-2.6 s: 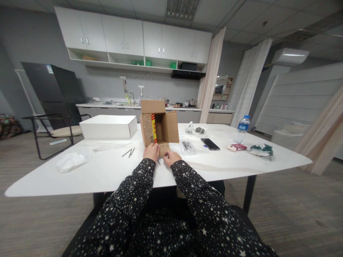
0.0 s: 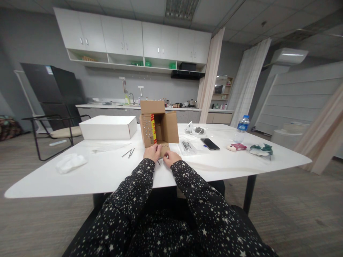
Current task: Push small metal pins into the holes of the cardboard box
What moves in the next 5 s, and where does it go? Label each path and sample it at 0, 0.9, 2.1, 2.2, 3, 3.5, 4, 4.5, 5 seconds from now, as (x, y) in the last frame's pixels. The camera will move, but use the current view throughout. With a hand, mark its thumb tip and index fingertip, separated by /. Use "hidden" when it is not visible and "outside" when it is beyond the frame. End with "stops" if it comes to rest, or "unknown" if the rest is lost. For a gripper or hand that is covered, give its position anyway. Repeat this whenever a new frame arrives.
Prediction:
left hand: (160, 145)/(160, 150) (159, 145)/(160, 147) (158, 147)/(159, 146) (158, 148)/(160, 147) (158, 148)/(158, 147) (158, 149)/(159, 148) (164, 153)/(165, 153) (164, 156)/(166, 156) (165, 158)/(164, 159)

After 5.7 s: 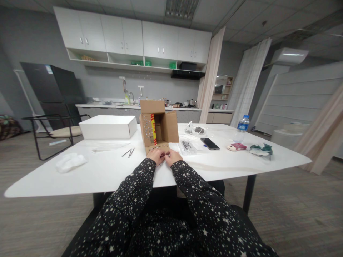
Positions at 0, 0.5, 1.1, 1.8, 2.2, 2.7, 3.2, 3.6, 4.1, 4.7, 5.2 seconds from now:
left hand: (164, 157)/(164, 158) (164, 152)/(164, 153) (163, 150)/(164, 150) (164, 152)/(165, 151) (164, 153)/(165, 153) stops

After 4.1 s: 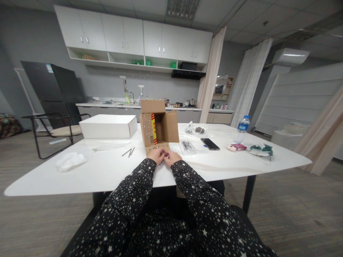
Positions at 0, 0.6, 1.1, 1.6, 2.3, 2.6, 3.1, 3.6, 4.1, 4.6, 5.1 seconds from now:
left hand: (163, 154)/(166, 154) (163, 155)/(166, 155) (163, 154)/(166, 155) (163, 151)/(165, 150) (164, 151)/(166, 149) (165, 151)/(166, 150) (165, 152)/(165, 154) (165, 152)/(165, 154) (163, 148)/(165, 146) (161, 145)/(162, 143) (160, 145)/(161, 142)

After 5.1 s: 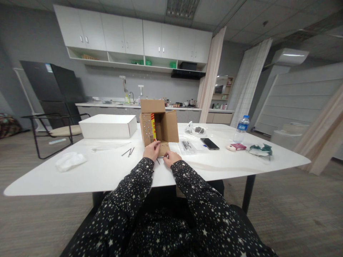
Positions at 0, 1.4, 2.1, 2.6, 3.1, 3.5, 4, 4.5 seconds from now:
small metal pin: (156, 146) (159, 150) (160, 150) (159, 150) (160, 151) hidden hidden hidden
left hand: (160, 145)/(161, 142) (162, 150)/(165, 148) (162, 151)/(165, 149) (162, 151)/(165, 149) (163, 151)/(165, 150) (164, 152)/(166, 152) stops

